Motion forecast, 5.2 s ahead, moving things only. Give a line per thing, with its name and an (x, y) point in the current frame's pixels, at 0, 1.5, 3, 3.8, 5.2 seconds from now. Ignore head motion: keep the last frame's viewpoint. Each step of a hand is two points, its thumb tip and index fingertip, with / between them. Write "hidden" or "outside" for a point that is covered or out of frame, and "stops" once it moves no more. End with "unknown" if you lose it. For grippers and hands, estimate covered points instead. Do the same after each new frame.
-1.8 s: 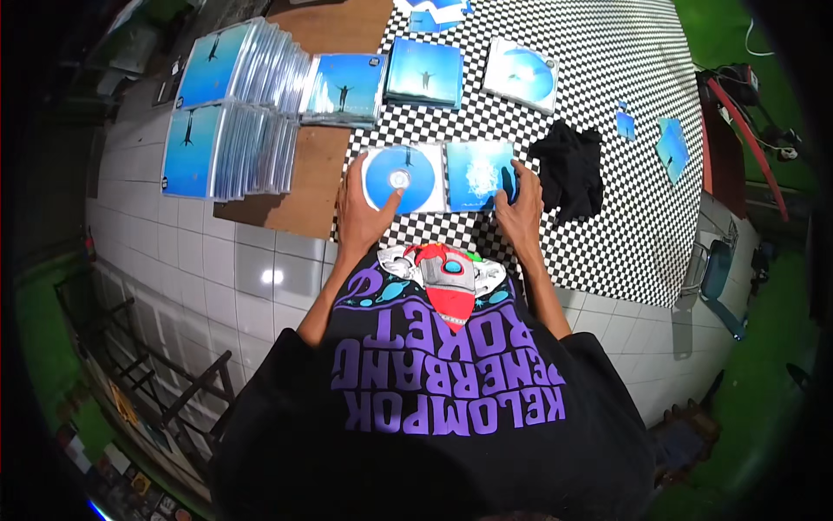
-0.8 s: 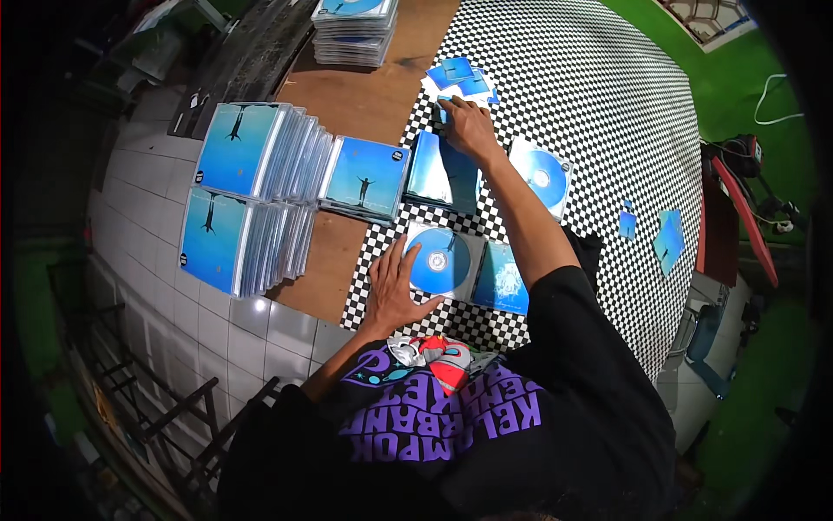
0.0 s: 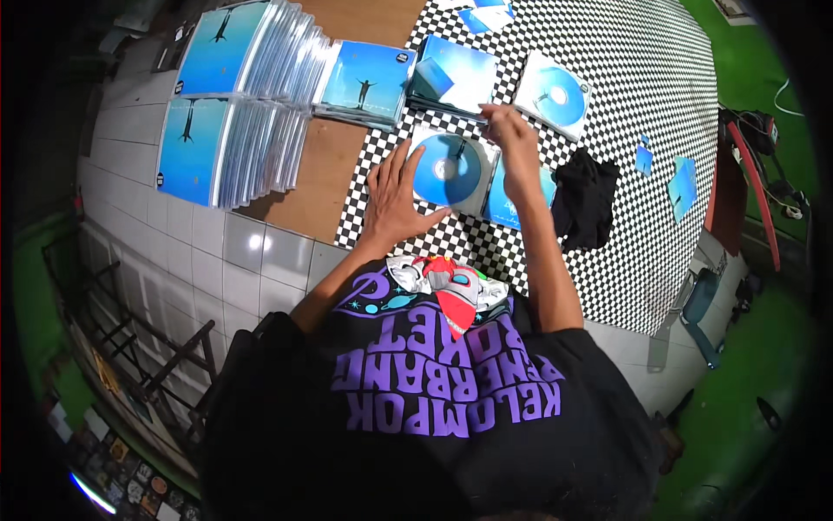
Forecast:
CD jewel case with blue cover: (485, 182) (483, 181) (477, 178) (462, 187) (471, 178)
black cleaning cloth: (584, 198) (584, 198) (583, 181) (495, 158) (519, 166)
small blue square card: (436, 78) (444, 171) hidden hidden hidden
left hand: (445, 211)/(420, 145) (436, 208)/(420, 151) (448, 218)/(441, 140) (451, 216)/(433, 136) (457, 209)/(443, 136)
right hand: (497, 112)/(482, 107) (531, 219)/(550, 197) (564, 189)/(582, 170) (477, 180)/(477, 152) (491, 189)/(495, 160)

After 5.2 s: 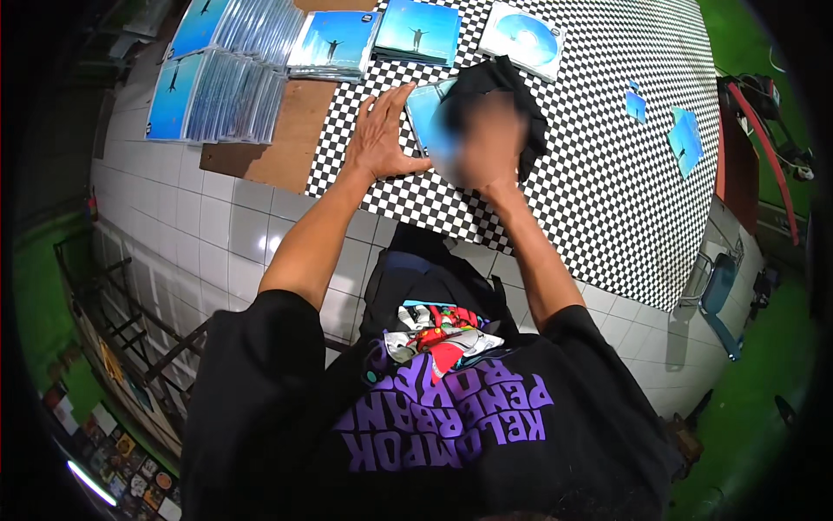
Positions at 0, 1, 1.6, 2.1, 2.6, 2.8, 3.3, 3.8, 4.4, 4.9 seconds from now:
black cleaning cloth: (495, 111) (565, 148) (565, 148) (553, 145) (490, 115) (468, 125) (493, 114) (549, 124) (470, 123) (469, 118)
left hand: (434, 162)/(412, 85) (431, 140)/(385, 90) (421, 164)/(390, 103) (429, 155)/(420, 83) (429, 160)/(416, 81) (424, 158)/(415, 83) (432, 162)/(418, 81) (434, 163)/(420, 82) (425, 164)/(412, 84) (427, 156)/(413, 82)
right hand: (470, 140)/(471, 110) (487, 106)/(499, 77) (497, 160)/(485, 132) (541, 149)/(548, 123) (459, 128)/(463, 97) (427, 145)/(426, 114) (452, 131)/(450, 102) (530, 128)/(535, 100) (429, 151)/(424, 123) (429, 133)/(421, 103)

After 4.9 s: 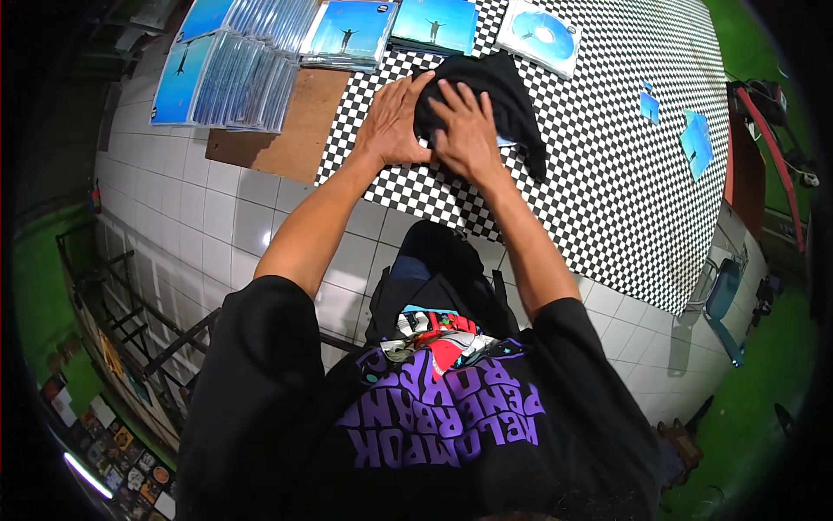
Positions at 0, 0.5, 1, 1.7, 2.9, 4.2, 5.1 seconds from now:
CD jewel case with blue cover: hidden (468, 112) (466, 116) (363, 57) (352, 38) (343, 34) (343, 34)
black cleaning cloth: (484, 111) (563, 128) (592, 142) stops
left hand: (440, 149)/(428, 72) (443, 155)/(430, 75) (444, 162)/(430, 82) (378, 79)/(388, 76) (392, 73)/(328, 59) (428, 147)/(430, 107) (507, 121)/(505, 78)
right hand: (443, 126)/(435, 94) (541, 120)/(563, 95) (493, 100)/(514, 72) (413, 113)/(388, 73) (352, 19)/(352, 2) (513, 107)/(523, 70) (536, 102)/(536, 73)

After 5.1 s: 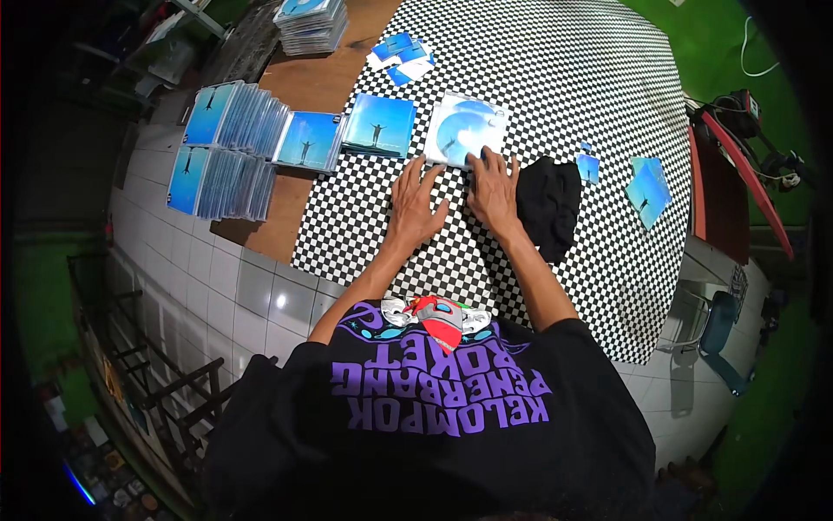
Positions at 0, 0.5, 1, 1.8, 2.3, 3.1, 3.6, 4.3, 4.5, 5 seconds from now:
clear CD jewel case with blue disc: (465, 135) (452, 205) (435, 204) (386, 213) (390, 213) stops
blue CD cover booklet: (380, 124) (380, 124) (380, 124) (380, 124) (383, 126) (485, 236) (480, 230) (449, 226) (435, 223) (424, 221)
left hand: (445, 205)/(440, 167) (452, 241)/(449, 171) (448, 236)/(405, 176) (404, 259)/(400, 243) (409, 257)/(404, 240) (421, 261)/(415, 206) (425, 258)/(416, 197) (423, 257)/(416, 195) (415, 251)/(412, 193) (389, 236)/(353, 187)
right hand: (474, 183)/(473, 156) (474, 213)/(485, 184) (451, 208)/(447, 190) (469, 237)/(448, 223) (402, 161)/(391, 142) (514, 219)/(515, 205) (464, 248)/(458, 216) (432, 241)/(429, 211) (417, 238)/(415, 207) (447, 232)/(451, 200)

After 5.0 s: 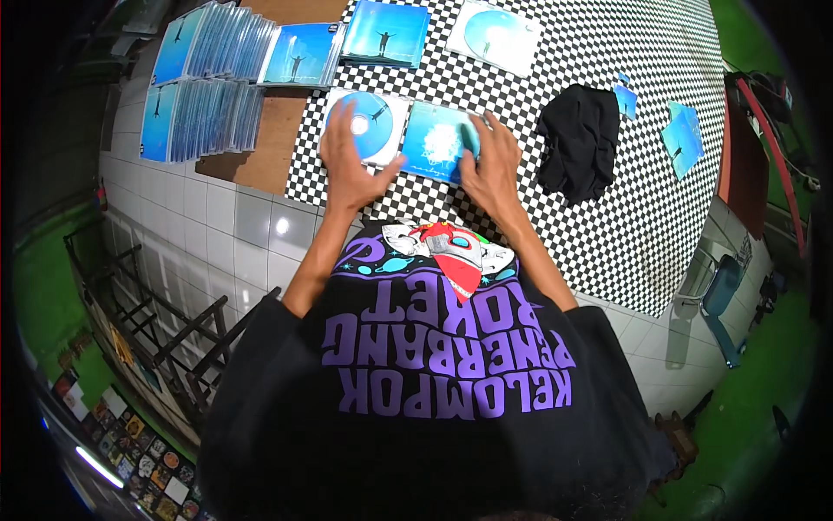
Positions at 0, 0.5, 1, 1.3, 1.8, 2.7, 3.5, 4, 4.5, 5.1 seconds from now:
black cleaning cloth: (578, 143) (578, 143) (578, 143) (578, 143) (578, 143) (578, 143) (578, 143) (578, 143) (578, 143) (549, 130)
clear CD jewel case with blue disc: (402, 135) (439, 125) (456, 117) (456, 117) (456, 117) (457, 116) (461, 129) (425, 123) (430, 123) (471, 133)
blue CD cover booklet: (440, 142) (477, 132) (494, 126) (494, 126) (494, 126) (494, 126) (501, 136) (437, 118) (429, 123) (467, 132)
small blue square card: hidden outside outside outside outside (412, 103) (413, 116) hidden hidden hidden
left hand: (398, 158)/(355, 104) (400, 158)/(356, 116) (421, 155)/(374, 107) (426, 157)/(379, 109) (427, 159)/(381, 113) (424, 148)/(386, 100) (410, 156)/(376, 111) (398, 172)/(376, 118) (404, 169)/(395, 123) (451, 175)/(435, 99)
right hand: (466, 155)/(471, 119) (502, 152)/(512, 117) (462, 31)/(455, 10) outside outside (443, 140)/(437, 105) (529, 153)/(548, 127) (461, 135)/(463, 94) (429, 146)/(417, 114) (544, 148)/(555, 120)

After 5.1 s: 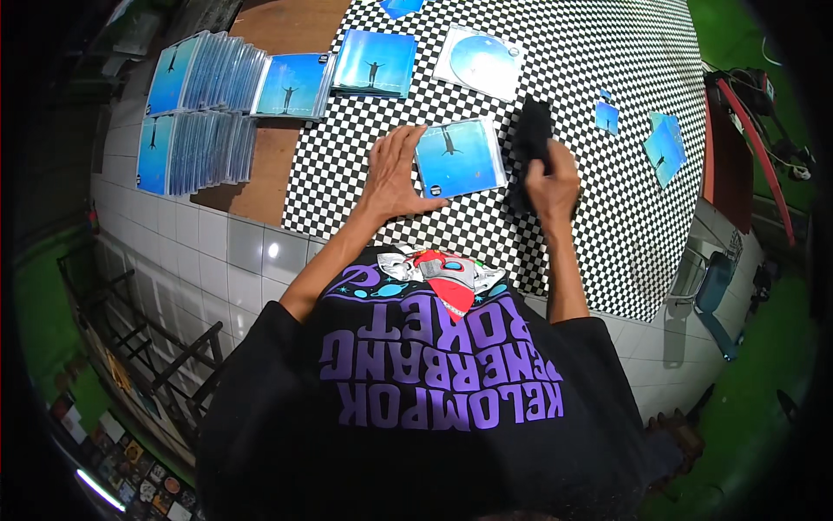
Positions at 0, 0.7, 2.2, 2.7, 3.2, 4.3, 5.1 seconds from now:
black cleaning cloth: (534, 150) (506, 138) (495, 140) (520, 146) (564, 159) (564, 151) (468, 146)
clear CD jewel case with blue disc: (459, 158) (463, 162) (458, 163) (465, 159) (461, 156) (440, 134) (443, 159)
left hand: (441, 199)/(423, 126) (453, 202)/(425, 124) (453, 202)/(423, 126) (455, 201)/(427, 124) (454, 183)/(415, 125) (418, 174)/(397, 98) (438, 194)/(407, 118)
right hand: (530, 167)/(540, 139) (487, 161)/(485, 133) (473, 180)/(468, 148) (503, 172)/(505, 141) (481, 153)/(497, 116) (547, 145)/(575, 121) (444, 171)/(432, 129)

